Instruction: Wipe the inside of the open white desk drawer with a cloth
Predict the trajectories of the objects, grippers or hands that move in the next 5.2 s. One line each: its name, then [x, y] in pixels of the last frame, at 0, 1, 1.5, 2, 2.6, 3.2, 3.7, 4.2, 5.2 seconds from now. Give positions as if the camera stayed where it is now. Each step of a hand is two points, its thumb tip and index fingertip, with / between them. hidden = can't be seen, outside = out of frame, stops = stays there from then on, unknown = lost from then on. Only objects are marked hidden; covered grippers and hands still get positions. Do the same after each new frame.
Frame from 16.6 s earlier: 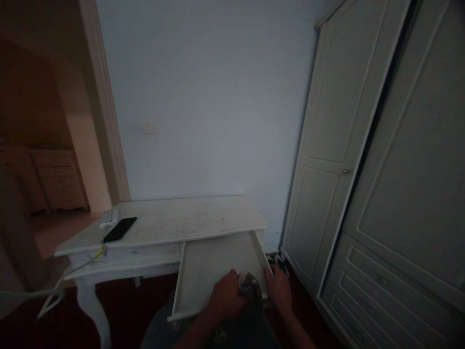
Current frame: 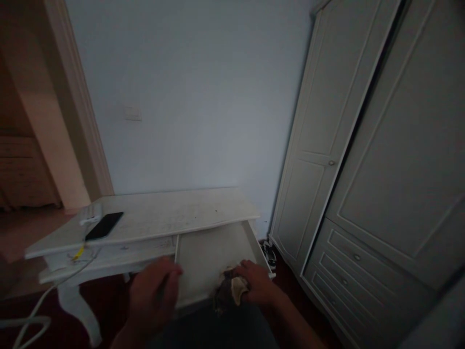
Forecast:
dark patterned cloth: [231, 290] [205, 294] [241, 272] [219, 263] [215, 264] [234, 278] [215, 263] [211, 274] [228, 260]
right hand: [237, 303]/[231, 277] [209, 304]/[206, 282] [241, 274]/[240, 271] unknown

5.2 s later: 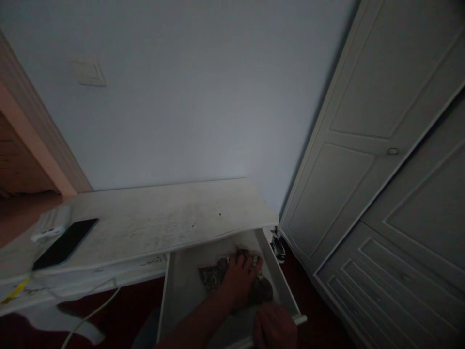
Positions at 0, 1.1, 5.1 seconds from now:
dark patterned cloth: [236, 280] [240, 300] [211, 342]
left hand: [254, 298]/[262, 261] [245, 302]/[250, 279] outside/[197, 330]
right hand: [261, 315]/[256, 318] [254, 311]/[256, 319] [254, 305]/[254, 314]

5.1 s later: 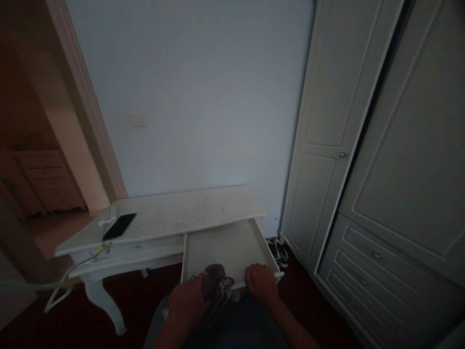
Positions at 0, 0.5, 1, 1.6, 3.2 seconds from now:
dark patterned cloth: [216, 286] [227, 282] [238, 277] [192, 280] [194, 270]

